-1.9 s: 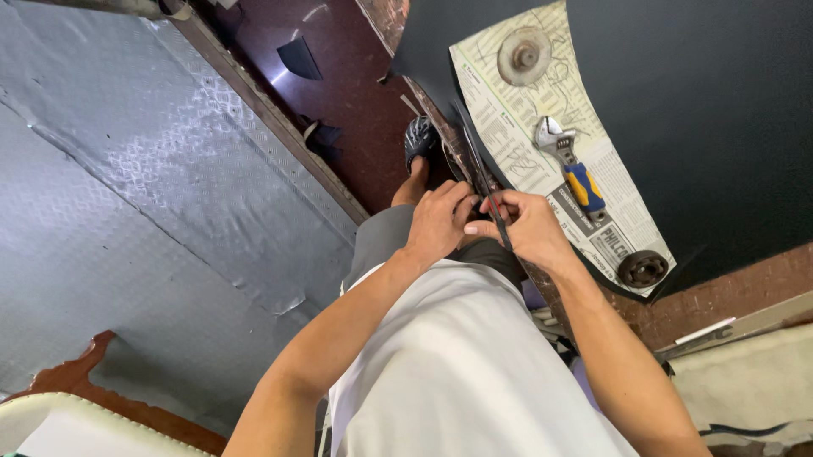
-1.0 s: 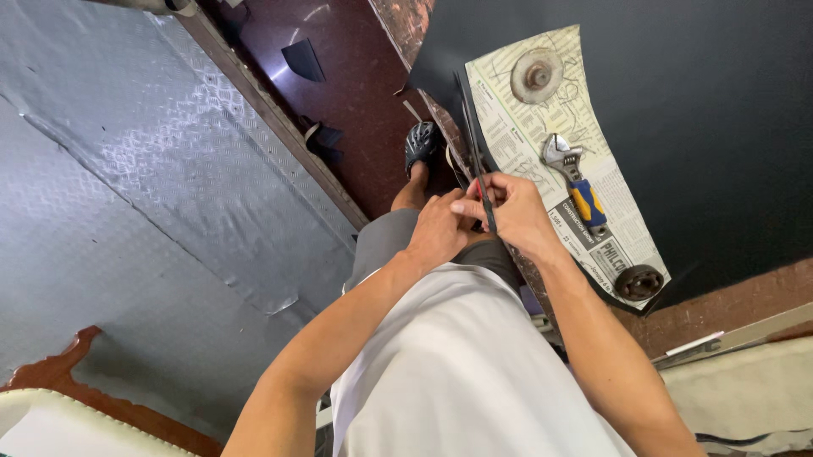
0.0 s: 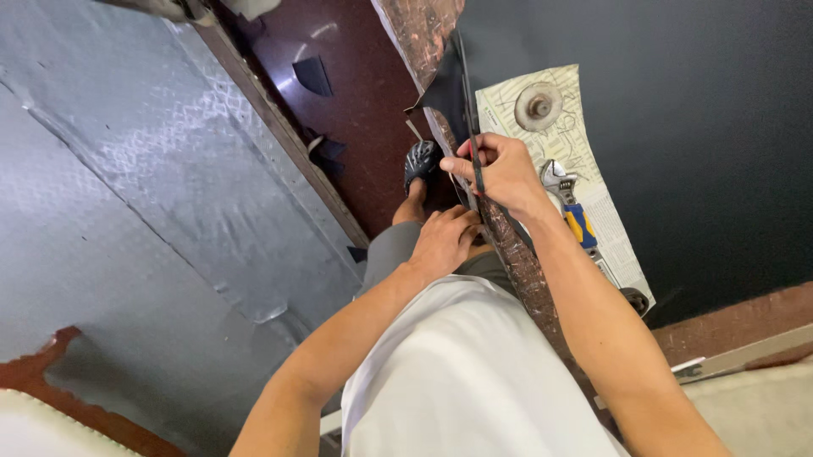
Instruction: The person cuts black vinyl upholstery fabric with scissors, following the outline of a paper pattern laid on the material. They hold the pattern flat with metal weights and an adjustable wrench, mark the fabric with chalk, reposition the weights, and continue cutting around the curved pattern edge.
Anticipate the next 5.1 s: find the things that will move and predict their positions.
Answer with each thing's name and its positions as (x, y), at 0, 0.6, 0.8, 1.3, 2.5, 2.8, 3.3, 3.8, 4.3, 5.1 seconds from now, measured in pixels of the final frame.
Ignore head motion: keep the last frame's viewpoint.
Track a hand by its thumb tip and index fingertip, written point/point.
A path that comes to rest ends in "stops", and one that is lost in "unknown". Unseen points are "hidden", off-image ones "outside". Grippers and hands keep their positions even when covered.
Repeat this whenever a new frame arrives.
red and black handled scissors: (471, 127) (638, 276) (646, 346) (667, 327) (663, 304) (669, 301) (664, 284) (657, 264) (658, 251) (647, 222)
left hand: (473, 232)/(482, 221) (443, 260)/(451, 244) (566, 307)/(583, 295) (616, 321)/(635, 285) (604, 318)/(616, 285) (604, 320)/(617, 285) (606, 319)/(618, 285) (609, 320)/(621, 286) (610, 321)/(621, 288) (616, 336)/(628, 295)
right hand: (447, 165)/(460, 160) (603, 315)/(607, 304) (623, 374)/(624, 367) (664, 368)/(652, 350) (665, 344)/(662, 323) (667, 340)/(664, 319) (659, 326)/(661, 307) (654, 308)/(655, 290) (649, 288)/(652, 272) (639, 264)/(641, 244)

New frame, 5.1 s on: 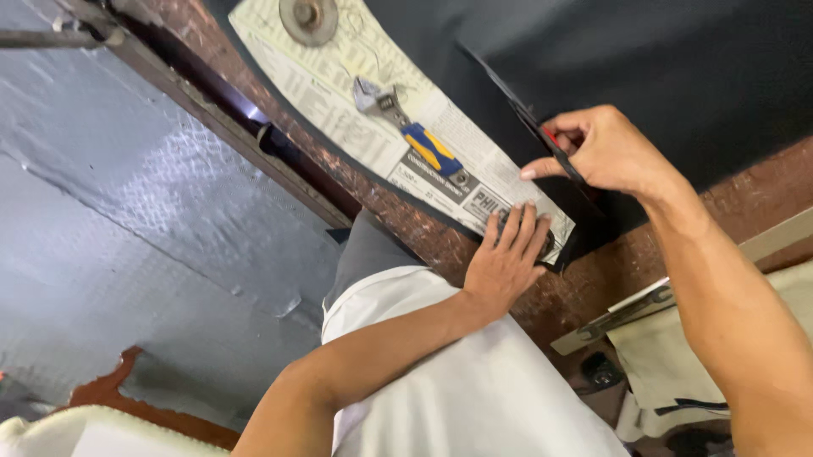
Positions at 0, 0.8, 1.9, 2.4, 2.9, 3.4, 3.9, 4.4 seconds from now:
red and black handled scissors: (530, 121) (515, 113) (462, 71) (441, 40) (432, 21) (439, 27) (277, 170) (215, 139)
left hand: (543, 269)/(543, 217) (383, 79)/outside (385, 81)/outside (385, 82)/outside (387, 79)/outside (338, 54)/outside outside (297, 66)/(330, 9)
right hand: (526, 176)/(535, 151) (512, 169)/(524, 149) (448, 134)/(471, 119) (424, 106)/(449, 94) (416, 92)/(440, 80) (427, 94)/(449, 86) (239, 219)/(264, 216) (151, 161)/(179, 163)

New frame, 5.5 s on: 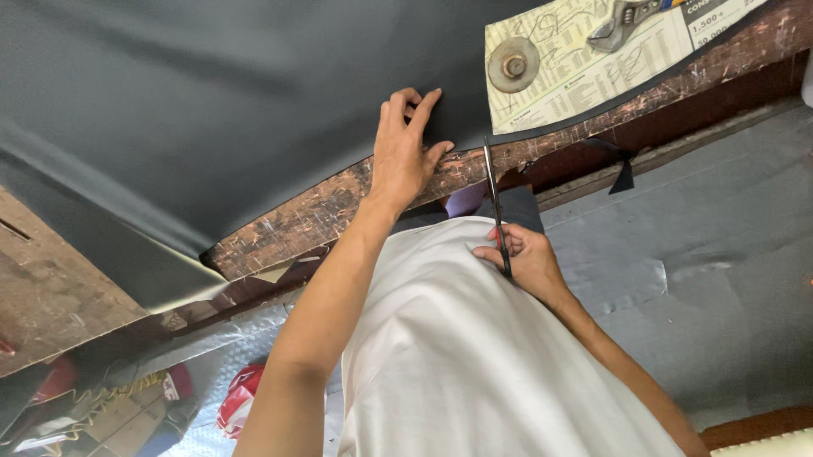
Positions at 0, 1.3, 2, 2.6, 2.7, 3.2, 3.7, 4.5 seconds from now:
red and black handled scissors: (497, 211) (490, 190) (486, 162) (482, 144) (481, 132) (478, 105) (483, 96) outside
left hand: (450, 150)/(437, 91) (449, 153)/(437, 91) (448, 154)/(437, 91) (447, 154)/(437, 92) (447, 153)/(436, 92) (444, 154)/(435, 91) (445, 150)/(435, 89) (508, 77)/(498, 57)
right hand: (477, 253)/(490, 244) (468, 234)/(481, 223) (461, 207)/(475, 197) (455, 186)/(468, 177) (453, 177)/(466, 168) (450, 148)/(464, 143) (458, 147)/(469, 145) outside

